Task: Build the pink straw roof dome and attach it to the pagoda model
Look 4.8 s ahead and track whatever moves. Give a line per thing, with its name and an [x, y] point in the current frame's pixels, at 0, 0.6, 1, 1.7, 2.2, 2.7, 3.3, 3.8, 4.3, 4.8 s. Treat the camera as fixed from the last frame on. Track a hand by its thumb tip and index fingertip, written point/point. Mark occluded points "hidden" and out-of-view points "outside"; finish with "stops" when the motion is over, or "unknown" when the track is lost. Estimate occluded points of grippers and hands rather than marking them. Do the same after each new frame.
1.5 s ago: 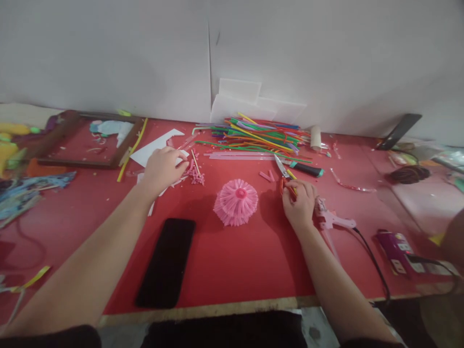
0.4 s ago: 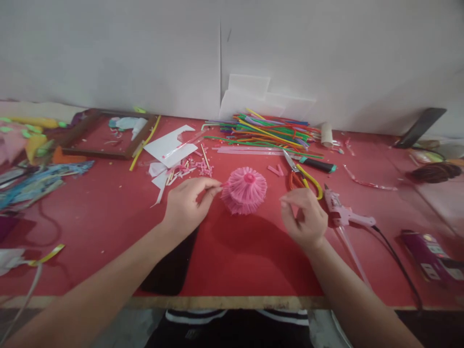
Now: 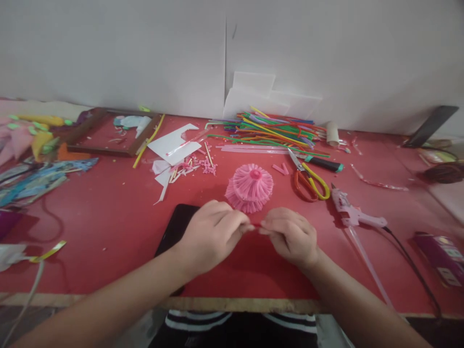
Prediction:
small red strip: [257, 226] [257, 219] [260, 221] [259, 216] [257, 213] [259, 222] [256, 219] [259, 218] [258, 222] [256, 216]
left hand: [244, 219]/[243, 224] [238, 199]/[230, 202] [250, 225]/[250, 227] [249, 218]/[251, 220] [245, 215]/[245, 223] [252, 227]/[250, 237] [246, 219]/[248, 226] [252, 222]/[257, 221] [249, 222]/[253, 224] [248, 217]/[249, 222]
right hand: [267, 225]/[263, 229] [268, 221]/[266, 222] [268, 222]/[266, 221] [264, 217]/[264, 218] [267, 212]/[264, 214] [264, 223]/[260, 228] [263, 223]/[259, 227] [267, 218]/[266, 225] [262, 227]/[262, 227] [265, 219]/[258, 220]

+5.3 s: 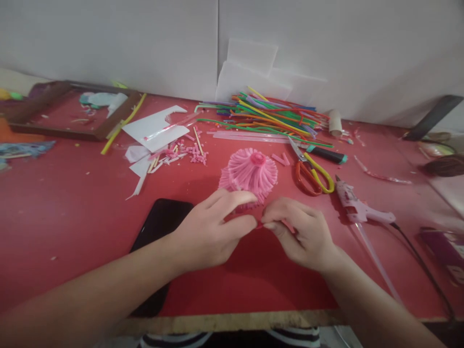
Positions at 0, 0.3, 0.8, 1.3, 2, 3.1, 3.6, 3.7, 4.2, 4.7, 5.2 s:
small red strip: [260, 224] [261, 229] [258, 225] [253, 231] [251, 225] [257, 224] [257, 226] [257, 225] [256, 231] [253, 223] [257, 224]
left hand: [239, 223]/[249, 227] [247, 230]/[253, 237] [250, 232]/[250, 239] [245, 225]/[245, 235] [242, 219]/[244, 229] [248, 232]/[250, 243] [250, 232]/[249, 246] [248, 230]/[249, 242] [250, 231]/[249, 243] [248, 223]/[247, 230] [250, 225]/[247, 233]
right hand: [270, 220]/[264, 229] [265, 225]/[264, 232] [263, 222]/[261, 224] [263, 236]/[253, 245] [264, 230]/[254, 236] [267, 221]/[260, 226] [268, 222]/[261, 230] [266, 221]/[259, 228] [256, 235]/[260, 238] [251, 225]/[256, 231] [256, 222]/[262, 231]

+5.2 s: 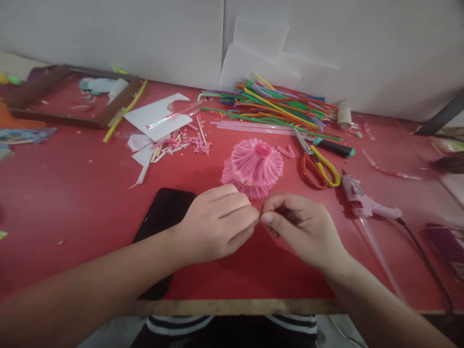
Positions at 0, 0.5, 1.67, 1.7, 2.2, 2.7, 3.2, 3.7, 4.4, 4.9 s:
small red strip: [261, 215] [263, 206] [263, 208] [263, 208] [266, 216] [266, 232] [262, 233] [259, 226] [264, 223] [264, 221]
left hand: [254, 216]/[251, 223] [256, 211]/[262, 212] [256, 211]/[263, 212] [258, 211]/[262, 212] [266, 220]/[262, 225] [269, 239]/[257, 240] [269, 247]/[252, 244] [259, 228]/[255, 234] [266, 226]/[256, 236] [264, 220]/[255, 233]
right hand: [260, 213]/[266, 222] [265, 210]/[267, 215] [269, 213]/[265, 215] [269, 213]/[264, 214] [273, 215]/[267, 223] [270, 237]/[269, 239] [267, 244]/[262, 242] [264, 230]/[264, 230] [268, 231]/[264, 232] [267, 223]/[264, 226]

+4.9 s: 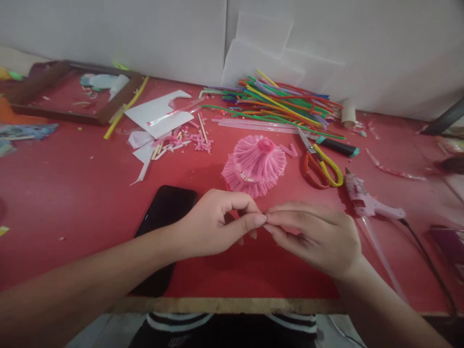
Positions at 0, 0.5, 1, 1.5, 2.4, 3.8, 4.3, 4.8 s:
small red strip: [265, 219] [267, 214] [268, 213] [267, 208] [263, 213] [266, 207] [264, 212] [265, 205]
left hand: [266, 219]/[256, 231] [267, 220]/[263, 221] [265, 216]/[267, 212] [266, 213]/[263, 209] [262, 216]/[259, 204] [258, 212]/[259, 206] [255, 218]/[255, 218] [259, 210]/[249, 210]
right hand: [268, 222]/[265, 225] [272, 218]/[271, 218] [269, 219]/[272, 219] [274, 215]/[266, 216] [265, 216]/[264, 224] [269, 211]/[269, 209] [268, 214]/[268, 216] [269, 210]/[271, 209]

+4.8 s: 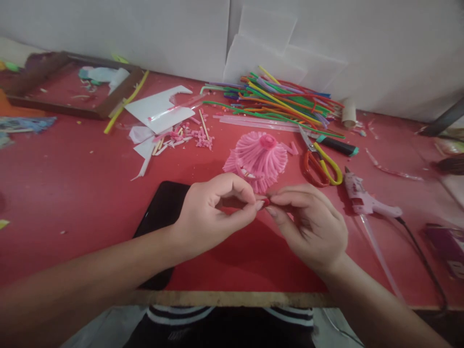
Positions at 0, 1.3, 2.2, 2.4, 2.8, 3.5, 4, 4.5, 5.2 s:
small red strip: [266, 201] [262, 215] [270, 206] [268, 205] [267, 205] [269, 140] [266, 139] stops
left hand: [260, 205]/[251, 205] [261, 223]/[253, 221] [267, 210]/[259, 194] [265, 213]/[256, 191] [264, 208]/[256, 184] [243, 202]/[248, 199] [245, 203]/[249, 198] [242, 198]/[247, 195] [257, 182]/[229, 137]
right hand: [270, 206]/[272, 205] [272, 209]/[261, 208] [276, 209]/[273, 211] [271, 211]/[272, 208] [273, 209]/[268, 206] [277, 141]/[273, 140] [278, 139]/[263, 137] [300, 146]/[270, 136] [303, 145]/[265, 143]

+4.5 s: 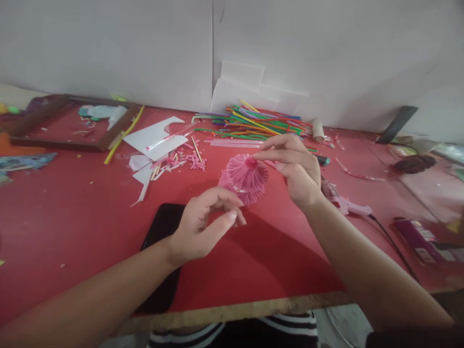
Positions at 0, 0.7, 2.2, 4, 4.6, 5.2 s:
pink straw pagoda model: [244, 179] [245, 179] [251, 164] [254, 148] [242, 129] [257, 139]
left hand: [236, 212]/[240, 208] [247, 197]/[221, 161] [255, 183]/[245, 143] [253, 184]/[236, 130] [254, 159]/[246, 144] [263, 173]/[258, 150]
right hand: [278, 165]/[253, 160] [278, 165]/[250, 165] [258, 132]/[258, 140] [261, 116]/[262, 108] [314, 60]/[275, 76] [281, 87]/[269, 97]

